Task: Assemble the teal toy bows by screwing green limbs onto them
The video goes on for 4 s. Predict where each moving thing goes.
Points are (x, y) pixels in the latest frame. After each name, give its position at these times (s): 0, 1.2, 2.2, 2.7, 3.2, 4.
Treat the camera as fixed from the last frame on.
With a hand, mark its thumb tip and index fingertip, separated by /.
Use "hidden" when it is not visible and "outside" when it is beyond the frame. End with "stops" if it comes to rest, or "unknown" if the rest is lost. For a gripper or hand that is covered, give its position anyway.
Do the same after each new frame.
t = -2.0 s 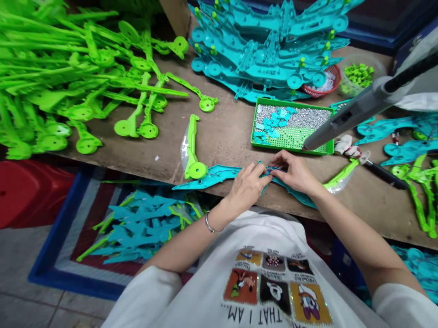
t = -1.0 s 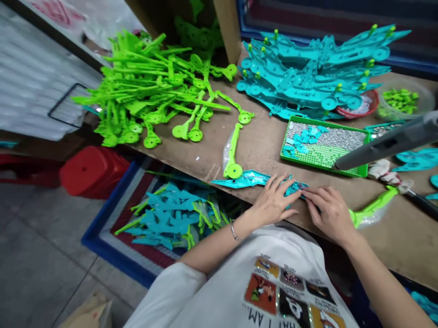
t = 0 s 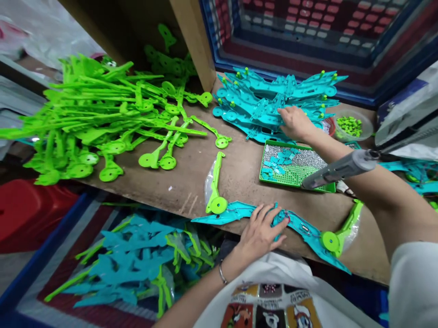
teal bow cover shell: hidden outside outside outside (378, 213) (294, 208)
right hand: (281, 126)/(278, 114) (416, 249)/(412, 237) (416, 224)/(415, 227) outside (390, 289)/(385, 259) (312, 226)/(302, 198)

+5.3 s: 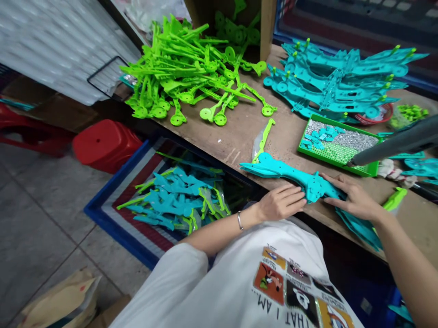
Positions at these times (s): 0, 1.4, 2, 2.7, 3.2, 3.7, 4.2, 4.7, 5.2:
teal bow cover shell: (313, 187) (308, 186) (297, 174) (306, 178) (302, 175) (304, 171) (306, 174) (315, 177) (311, 175)
green bow limb with clear blade: (264, 139) (264, 139) (264, 139) (264, 139) (271, 127) (279, 125) (284, 125) (301, 129) (306, 129)
green bow limb with clear blade: (395, 200) (395, 200) (395, 200) (404, 212) (402, 210) (406, 212) (399, 206) (415, 208) (410, 208)
left hand: (299, 211)/(306, 205) (351, 190)/(338, 184) (370, 201)/(340, 198) (352, 220)/(334, 224) (349, 218)/(337, 212) (351, 215)/(340, 210) (346, 219)/(336, 215) (344, 222)/(332, 217) (343, 222)/(332, 217)
right hand: (326, 198)/(322, 173) (316, 189)/(311, 190) (358, 238)/(347, 233) (371, 221)/(358, 218) (364, 239)/(351, 231) (371, 230)/(356, 223) (366, 230)/(404, 211) (360, 233)/(366, 212) (356, 232)/(360, 217)

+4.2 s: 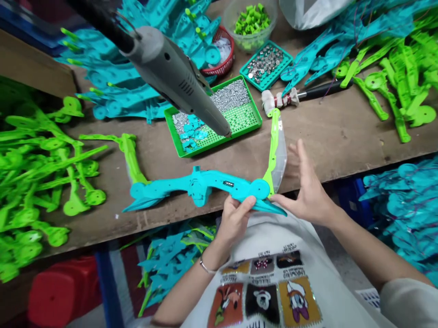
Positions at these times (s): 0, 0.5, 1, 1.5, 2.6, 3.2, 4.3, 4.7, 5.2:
teal bow cover shell: (199, 184) (200, 185) (199, 184) (201, 181) (219, 182) (240, 177) (228, 182) (227, 181) (233, 170)
green bow limb with clear blade: (131, 160) (138, 155) (137, 154) (119, 160) (137, 182) (146, 177) (145, 181) (150, 182) (162, 171)
green bow limb with clear blade: (276, 150) (280, 147) (279, 149) (273, 147) (263, 141) (281, 153) (273, 134) (276, 129) (285, 126)
left hand: (255, 197)/(254, 193) (254, 203)/(252, 199) (254, 202)/(252, 199) (259, 191)/(253, 185) (131, 211)/(127, 210) (162, 207)/(170, 197) (153, 224)/(157, 215) (165, 233)/(162, 212) (164, 215)/(184, 211)
right hand: (273, 195)/(289, 147) (269, 204)/(255, 184) (269, 202)/(260, 188) (282, 191)/(287, 181) unknown

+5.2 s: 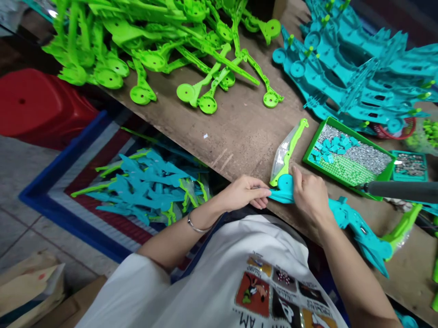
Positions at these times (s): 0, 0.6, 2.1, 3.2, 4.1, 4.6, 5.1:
teal bow cover shell: (340, 213) (343, 205) (343, 206) (338, 213) (333, 202) (335, 204) (321, 198)
green bow limb with clear blade: (288, 153) (296, 143) stops
grey electric screwdriver: (404, 190) (404, 190) (404, 169) (332, 182) (428, 190) (415, 181) outside
left hand: (274, 192)/(271, 195) (276, 181)/(273, 179) (276, 180)/(273, 178) (275, 181)/(275, 184) (257, 169)/(250, 165) (252, 168)/(244, 158) (361, 256)/(383, 226)
right hand: (294, 168)/(294, 184) (307, 170)/(308, 175) (384, 151)/(384, 151) (278, 182)/(282, 179) (423, 179)/(417, 180) (410, 174)/(412, 172) outside

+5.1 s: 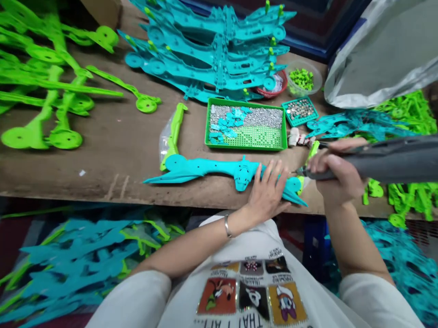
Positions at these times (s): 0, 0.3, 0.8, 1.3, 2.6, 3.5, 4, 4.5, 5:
grey electric screwdriver: (380, 162) (387, 219) (363, 211) hidden (312, 117) (356, 158) (348, 171) (320, 173) (318, 119)
left hand: (291, 202)/(289, 169) (299, 204)/(299, 174) (299, 201)/(298, 176) (301, 209)/(297, 177) (257, 168)/(261, 171) (266, 178)/(266, 180) (266, 185)/(268, 180) (267, 186)/(266, 183) (271, 187)/(270, 182)
right hand: (332, 155)/(332, 149) (331, 205)/(337, 196) (314, 204)/(321, 198) unknown

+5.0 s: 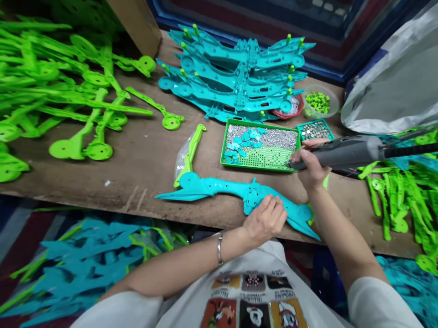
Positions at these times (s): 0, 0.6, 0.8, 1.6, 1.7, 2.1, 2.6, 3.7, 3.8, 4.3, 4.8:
grey electric screwdriver: (340, 153) (324, 148) (342, 152) (325, 192) (319, 185) (324, 149) (318, 145) (323, 189) (320, 189) (342, 151) (330, 148)
left hand: (282, 212)/(282, 206) (279, 224)/(286, 209) (280, 223)/(286, 208) (281, 223)/(285, 210) (280, 222)/(285, 208) (281, 222)/(291, 210) stops
right hand: (302, 149)/(301, 152) (292, 146)/(295, 143) (302, 148)/(304, 146) (280, 199)/(285, 194) (278, 201)/(281, 193) (290, 146)/(293, 146) (286, 145)/(290, 141) (280, 191)/(283, 186) (276, 193)/(280, 188) (306, 147)/(305, 154) (298, 146)/(301, 145)

